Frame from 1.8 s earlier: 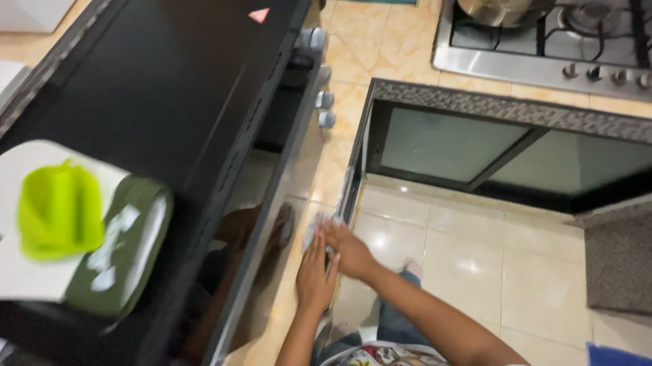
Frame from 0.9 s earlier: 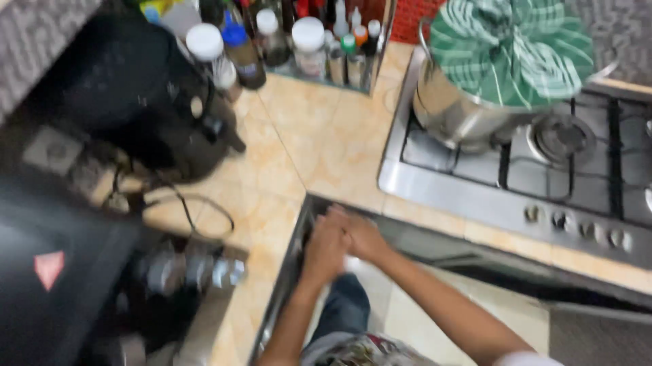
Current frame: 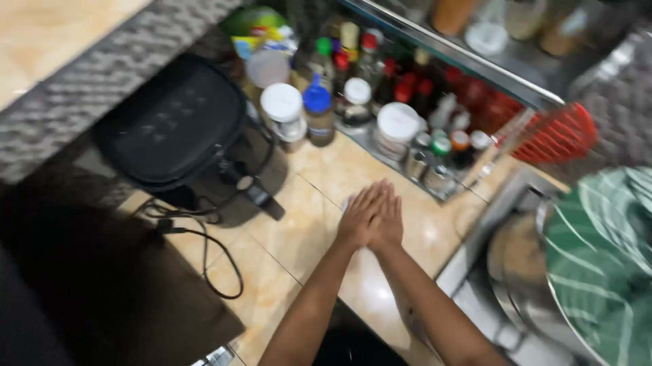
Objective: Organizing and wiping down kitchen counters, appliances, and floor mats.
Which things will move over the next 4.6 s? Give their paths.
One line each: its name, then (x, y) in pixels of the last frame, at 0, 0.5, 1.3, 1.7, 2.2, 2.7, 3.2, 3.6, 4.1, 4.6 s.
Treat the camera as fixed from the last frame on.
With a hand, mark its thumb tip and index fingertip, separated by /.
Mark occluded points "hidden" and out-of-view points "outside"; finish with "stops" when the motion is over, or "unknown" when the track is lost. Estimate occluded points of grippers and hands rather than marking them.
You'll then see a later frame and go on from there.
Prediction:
blue and white checked cloth: (359, 204) (294, 258) (352, 219) (383, 189) (415, 207) (381, 170) (355, 161) (349, 175) (336, 156) (385, 160)
black air fryer basket with handle: (242, 189) (242, 189) (242, 189) (263, 184) (312, 179) (288, 168) (251, 153) (267, 140) (239, 161) (289, 179)
left hand: (377, 220)/(379, 197) (316, 281)/(287, 259) (376, 236)/(336, 216) (307, 200)/(302, 202) (355, 208)/(350, 214) (343, 194)/(350, 201) (311, 187)/(320, 201) (310, 187)/(320, 198) (283, 200)/(296, 213) (342, 251)/(348, 265)
right hand: (359, 217)/(374, 188) (295, 283)/(283, 261) (350, 231)/(344, 208) (375, 194)/(384, 170) (402, 215)/(415, 190) (366, 190)/(371, 158) (349, 182)/(342, 155) (336, 198)/(339, 169) (335, 178)/(327, 152) (382, 174)/(382, 151)

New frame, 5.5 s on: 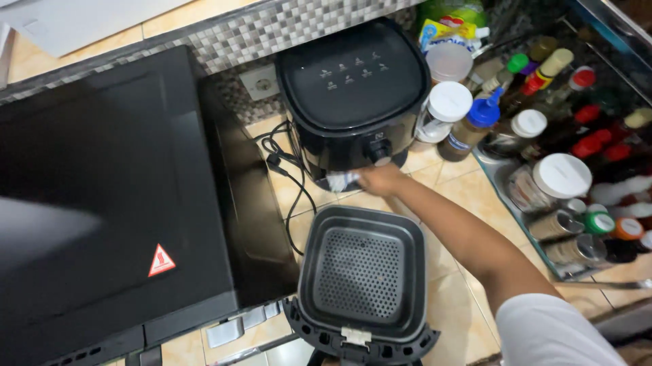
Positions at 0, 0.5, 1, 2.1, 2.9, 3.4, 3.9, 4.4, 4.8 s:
blue and white checked cloth: (343, 180) (331, 187) (420, 195) (373, 214) (371, 209) (370, 198) (390, 157) (365, 275) (408, 288)
black air fryer basket with handle: hidden hidden (349, 250) (271, 172) (271, 144) (277, 145) (289, 153) (275, 221) (275, 221)
right hand: (358, 177)/(353, 162) (345, 193)/(329, 180) (405, 215)/(405, 192) (361, 232)/(366, 209) (360, 228)/(363, 204) (352, 212)/(365, 187) (377, 175)/(384, 149) (361, 299)/(361, 270) (396, 302)/(416, 283)

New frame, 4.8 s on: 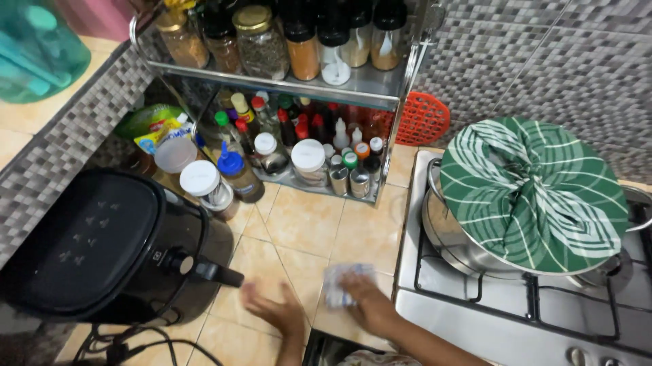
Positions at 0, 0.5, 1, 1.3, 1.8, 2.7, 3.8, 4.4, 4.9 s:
blue and white checked cloth: (348, 284) (352, 128) (308, 141) (337, 144) (388, 135) (343, 275) (352, 187) (342, 333) (303, 301)
left hand: (281, 280)/(256, 279) (281, 257)/(276, 253) (304, 171)/(284, 137) (312, 173)/(291, 135) (331, 166)/(305, 140) (256, 168)/(214, 148) (272, 151)/(240, 120) (240, 186)/(192, 171) (291, 293)/(288, 282)
right hand: (354, 301)/(348, 275) (352, 166)/(353, 127) (312, 153)/(322, 141) (335, 175)/(327, 143) (394, 172)/(395, 138) (372, 292)/(342, 264) (346, 195)/(348, 177) (357, 361)/(336, 325) (307, 294)/(294, 281)

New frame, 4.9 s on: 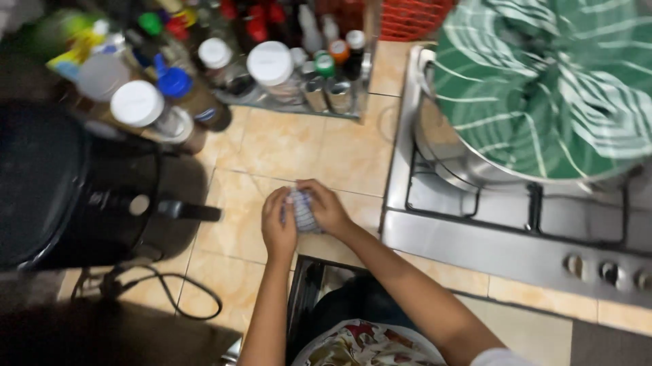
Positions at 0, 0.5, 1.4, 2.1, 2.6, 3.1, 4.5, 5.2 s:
blue and white checked cloth: (303, 209) (324, 217) (265, 254) outside outside outside outside outside
left hand: (290, 202)/(287, 191) (318, 221)/(307, 202) (293, 254)/(264, 237) outside outside outside outside outside
right hand: (307, 203)/(293, 190) (344, 239)/(341, 218) (315, 247)/(305, 236) (276, 348)/(259, 352) outside outside outside outside

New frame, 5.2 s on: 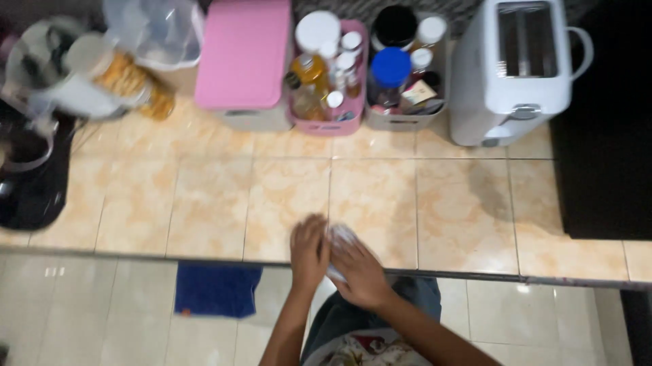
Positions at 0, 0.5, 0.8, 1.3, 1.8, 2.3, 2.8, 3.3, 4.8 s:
blue and white checked cloth: (341, 249) (495, 158) (378, 229) (535, 221) (526, 219) (524, 190) (445, 168) (445, 171) (421, 191)
left hand: (324, 234)/(323, 220) (361, 241)/(351, 225) (348, 237)/(345, 222) (503, 151)/(503, 99) (528, 122)/(513, 71) (535, 128)/(517, 76) (421, 153)/(412, 135) (422, 157)/(422, 138) (367, 137)/(361, 145)
right hand: (332, 276)/(326, 247) (461, 157)/(499, 145) (371, 255)/(374, 220) (509, 232)/(537, 211) (500, 230)/(528, 207) (500, 201)/(526, 181) (437, 185)/(451, 160) (433, 192)/(443, 167) (420, 216)/(425, 188)

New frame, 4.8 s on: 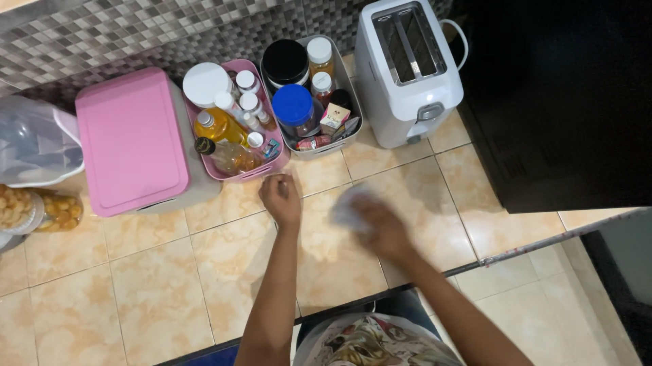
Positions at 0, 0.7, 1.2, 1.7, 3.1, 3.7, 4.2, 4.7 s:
blue and white checked cloth: (354, 208) (355, 242) (372, 199) (297, 210) (285, 280) (150, 326) (180, 304) outside
left hand: (285, 174)/(283, 182) (350, 279)/(343, 254) (367, 221)/(362, 204) (284, 239)/(281, 226) (280, 318)/(273, 296) (138, 351)/(134, 347) (153, 354)/(151, 329) (23, 344)/(21, 334)
right hand: (361, 231)/(356, 204) (363, 269)/(348, 248) (370, 209)/(365, 190) (285, 231)/(288, 200) (291, 298)/(272, 277) (148, 362)/(135, 332) (179, 322)/(182, 288) outside

